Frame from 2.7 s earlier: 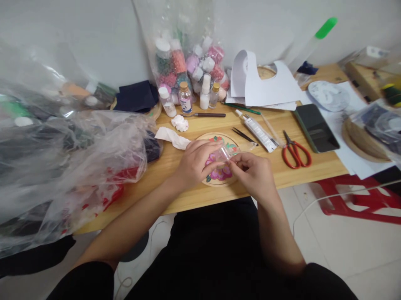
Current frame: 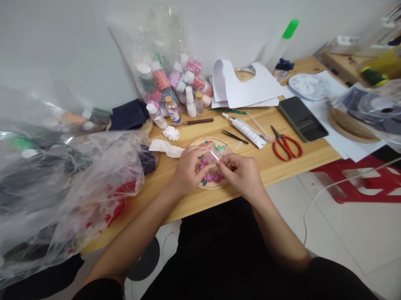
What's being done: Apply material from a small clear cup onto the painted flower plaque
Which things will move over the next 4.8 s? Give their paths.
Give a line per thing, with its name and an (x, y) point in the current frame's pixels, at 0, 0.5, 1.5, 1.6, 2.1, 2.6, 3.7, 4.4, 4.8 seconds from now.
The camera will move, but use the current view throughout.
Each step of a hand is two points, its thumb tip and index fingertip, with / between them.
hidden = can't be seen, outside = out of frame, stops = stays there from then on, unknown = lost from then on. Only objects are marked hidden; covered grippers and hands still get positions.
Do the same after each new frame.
left hand: (214, 166)/(212, 151) (214, 166)/(212, 152) (213, 167)/(214, 149) (213, 167)/(214, 149) (215, 168)/(216, 151) (215, 167)/(215, 150) (214, 166)/(213, 151) (213, 166)/(213, 149) (208, 160)/(206, 145)

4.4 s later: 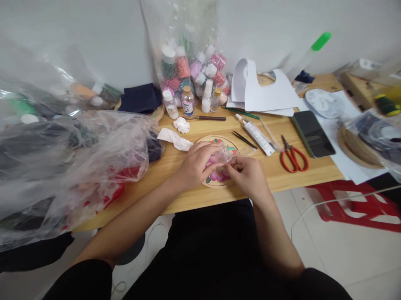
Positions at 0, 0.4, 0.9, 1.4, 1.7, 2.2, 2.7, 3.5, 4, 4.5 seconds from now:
small clear plastic cup with hinged lid: (223, 156) (217, 150) (218, 148) (219, 147) (215, 145) (214, 145) (212, 145) (209, 142) stops
left hand: (222, 165)/(226, 148) (217, 158)/(218, 143) (215, 158)/(217, 143) (215, 158)/(213, 142) (212, 152)/(208, 142) (213, 152)/(207, 142) (211, 149)/(206, 141) stops

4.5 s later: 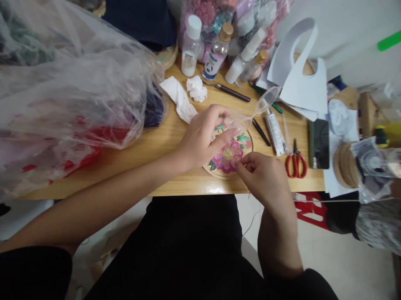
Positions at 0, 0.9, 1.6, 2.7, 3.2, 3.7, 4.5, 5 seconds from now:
small clear plastic cup with hinged lid: (236, 122) (232, 119) (175, 125) (174, 147) (178, 144) (184, 139) stops
thin yellow brush: (249, 195) hidden (266, 182) (276, 173) (275, 177) (276, 175) (279, 176) (273, 190)
small crumpled white tissue wad: (197, 88) (197, 88) (197, 88) (197, 88) (197, 88) (197, 88) (198, 85) (151, 128)
left hand: (241, 134)/(233, 120) (233, 123)/(229, 102) (176, 112)/(178, 112) (188, 156)/(173, 141) (184, 149)/(178, 136) (185, 115)/(187, 109) (197, 92)/(201, 87) (136, 127)/(133, 111)
right hand: (238, 163)/(239, 169) (245, 160)/(244, 166) (257, 155)/(256, 161) (261, 150)/(255, 158) (258, 150)/(253, 159) (258, 149)/(251, 158) (261, 145)/(255, 154) (232, 128)/(221, 147)

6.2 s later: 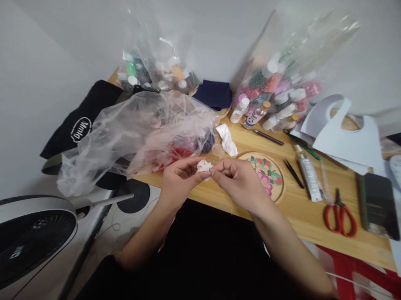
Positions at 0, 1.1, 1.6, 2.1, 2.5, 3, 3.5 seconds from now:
thin yellow brush: hidden (252, 210) (243, 207) (251, 205) (245, 214) (232, 211) (233, 211)
small crumpled white tissue wad: (204, 167) (217, 177) (202, 164) (222, 174) (217, 172) (214, 167) (222, 174)
left hand: (214, 174)/(206, 160) (223, 185)/(219, 163) (211, 166)/(202, 152) (224, 180)/(221, 162) (228, 178)/(219, 162) (227, 172)/(212, 154) (232, 183)/(222, 159)
right hand: (210, 170)/(213, 180) (223, 181)/(228, 190) (227, 184)/(228, 193) (228, 176)/(231, 188) (225, 181)/(225, 190) (219, 189)/(220, 200) (232, 184)/(227, 192)

